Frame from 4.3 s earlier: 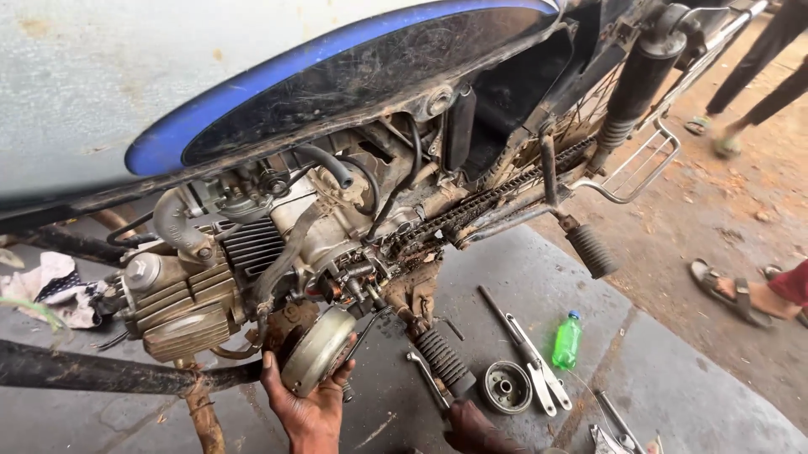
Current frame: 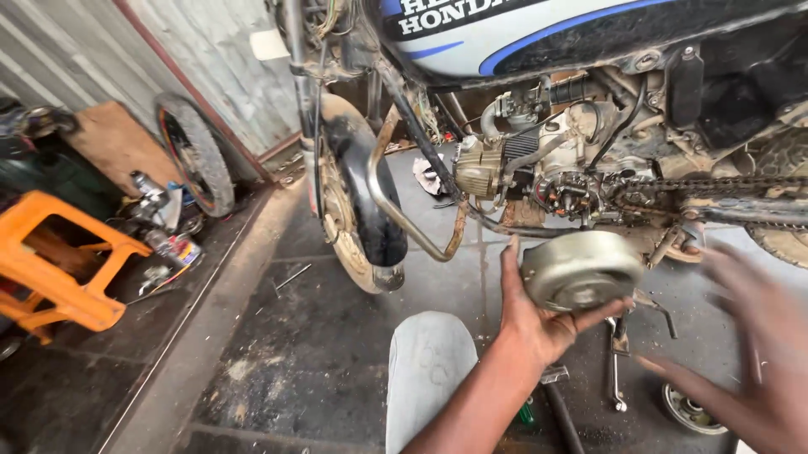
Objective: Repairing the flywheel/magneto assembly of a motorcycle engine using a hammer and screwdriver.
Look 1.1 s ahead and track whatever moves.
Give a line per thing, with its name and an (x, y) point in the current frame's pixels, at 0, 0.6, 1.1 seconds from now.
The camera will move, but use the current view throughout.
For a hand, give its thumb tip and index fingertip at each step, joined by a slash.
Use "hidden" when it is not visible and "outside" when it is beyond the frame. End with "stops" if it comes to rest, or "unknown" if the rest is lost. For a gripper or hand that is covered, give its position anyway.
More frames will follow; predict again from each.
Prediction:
round metal flywheel rotor: (581, 271) (667, 275) (577, 300)
left hand: (504, 245)/(572, 269) (604, 234)/(652, 247) (533, 267)/(582, 284)

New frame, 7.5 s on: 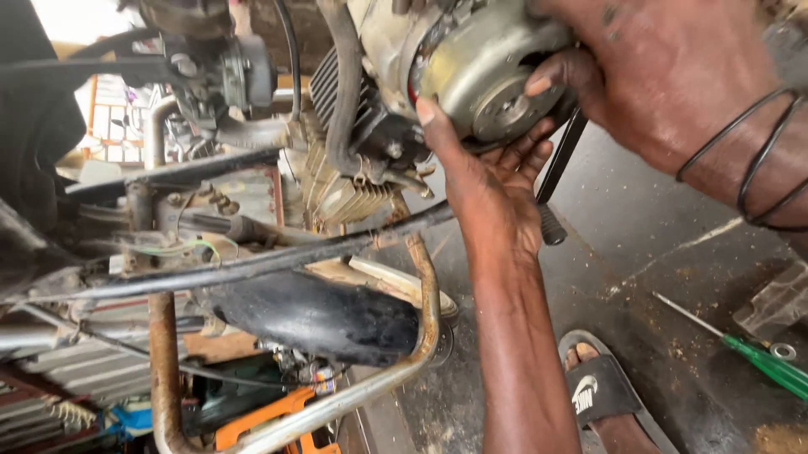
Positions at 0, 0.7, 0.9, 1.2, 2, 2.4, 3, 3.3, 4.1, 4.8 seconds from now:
round metal flywheel rotor: (492, 78) (490, 87) (483, 98) (484, 102) (498, 87) (491, 88) (493, 87) (511, 81) (467, 87) (428, 117)
left hand: (419, 118)/(480, 106) (412, 130)/(492, 100) (410, 137)/(475, 110) (415, 134)/(485, 109) (427, 130)/(503, 109) (426, 128)/(496, 110) (424, 127)/(488, 105) (452, 119)/(486, 107) (381, 135)/(363, 104) (411, 143)/(407, 155)
right hand: (550, 66)/(549, 4) (534, 84)/(529, 7) (531, 82)/(523, 17) (523, 67)/(550, 40) (555, 48)/(563, 23) (558, 51)/(566, 47) (558, 38)/(557, 47) (588, 22)/(579, 30) (509, 66)/(535, 54) (700, 357)/(697, 320)

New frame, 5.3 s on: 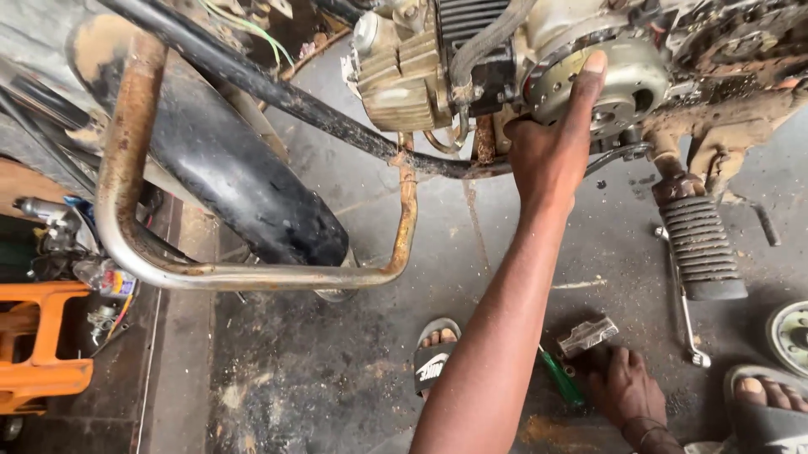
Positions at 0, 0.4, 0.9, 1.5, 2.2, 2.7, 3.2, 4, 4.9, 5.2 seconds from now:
round metal flywheel rotor: (601, 88) (617, 91) (621, 99) (625, 85) (628, 97) (630, 99) (630, 76) (638, 76) (631, 80) (631, 79)
heavy steel hammer: (590, 340) (644, 295) (649, 200) (661, 186) (591, 216) (599, 198) (655, 191) (671, 192) (683, 167) (667, 201)
left hand: (593, 76)/(568, 120) (600, 86)/(591, 140) (607, 89)/(586, 143) (604, 85)/(584, 144) (619, 92)/(588, 131) (601, 92)/(573, 135) (608, 100)/(576, 139) (611, 96)/(578, 148) (606, 95)/(578, 142) (612, 92)/(585, 139)
right hand: (596, 375)/(616, 353) (602, 311)/(611, 297) (614, 204)/(625, 183) (614, 190)/(637, 163) (572, 218)/(591, 195) (579, 190)/(599, 160) (619, 198)/(624, 166) (628, 197)/(616, 197) (645, 172)/(664, 133) (625, 200)/(617, 202)

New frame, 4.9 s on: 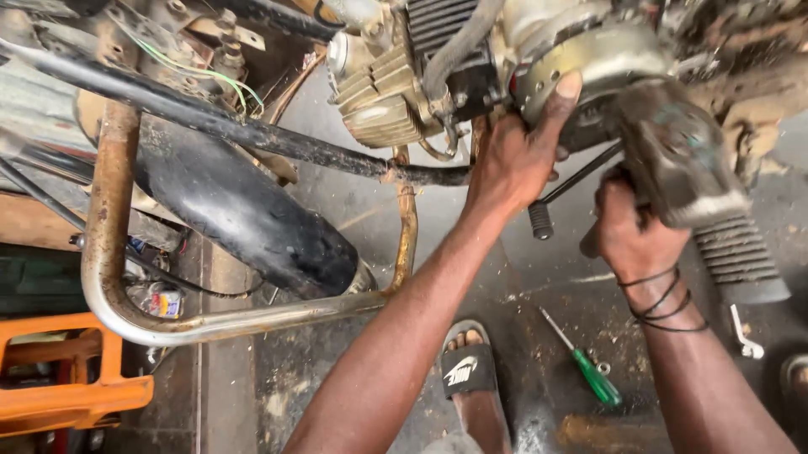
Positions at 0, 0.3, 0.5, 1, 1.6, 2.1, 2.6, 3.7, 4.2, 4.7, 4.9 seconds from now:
round metal flywheel rotor: (593, 76) (592, 77) (595, 80) (603, 85) (620, 94) (604, 86) (615, 77) (611, 97) (608, 85) (602, 77) (604, 86)
heavy steel hammer: (673, 158) (664, 193) (665, 173) (653, 202) (604, 201) (645, 205) (668, 172) (669, 204) (657, 177) (650, 169) (646, 181)
left hand: (563, 100)/(552, 146) (567, 98)/(558, 141) (568, 97)/(559, 153) (576, 100)/(553, 151) (581, 112)/(546, 167) (576, 107)/(554, 157) (578, 105)/(539, 159) (574, 107)/(539, 163) (570, 111)/(535, 164) stops
right hand: (622, 175)/(638, 129) (610, 204)/(603, 205) (615, 190)/(615, 179) (598, 209)/(605, 192) (578, 202)/(597, 165) (597, 205)/(637, 154) (620, 192)/(620, 189) (610, 200)/(614, 187) (611, 197)/(614, 192) (604, 200)/(617, 181) (605, 203)/(609, 192)

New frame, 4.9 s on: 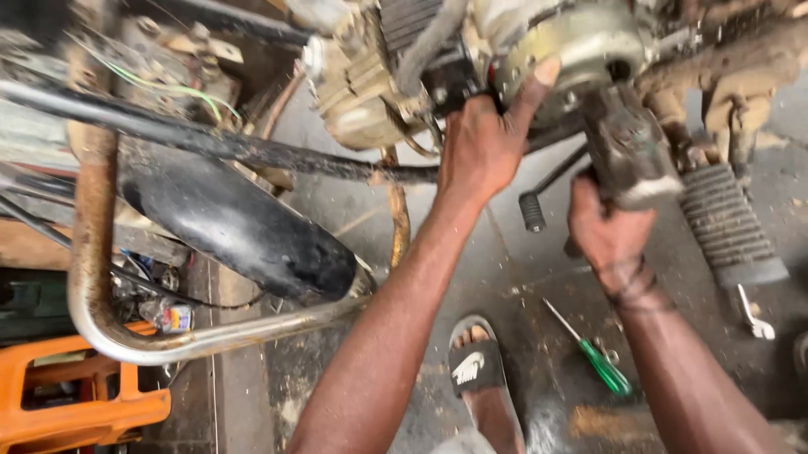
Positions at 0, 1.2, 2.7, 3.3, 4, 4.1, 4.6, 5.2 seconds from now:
round metal flywheel rotor: (571, 57) (572, 60) (582, 56) (608, 22) (618, 36) (619, 49) stops
heavy steel hammer: (629, 149) (651, 159) (611, 179) (603, 262) (620, 219) (595, 203) (574, 176) (601, 188)
left hand: (541, 89)/(511, 143) (545, 78)/(514, 133) (555, 73)/(513, 137) (583, 24)/(542, 91) (580, 66)/(535, 41) (580, 75)/(540, 51) (578, 71)/(537, 81) (574, 68)/(535, 87)
right hand: (589, 176)/(593, 165) (594, 177)/(595, 170) (578, 191)/(582, 176) (590, 294)/(611, 254) (589, 246)/(593, 224) (582, 222)/(602, 208) (573, 195)/(596, 181) (585, 199)/(590, 183)

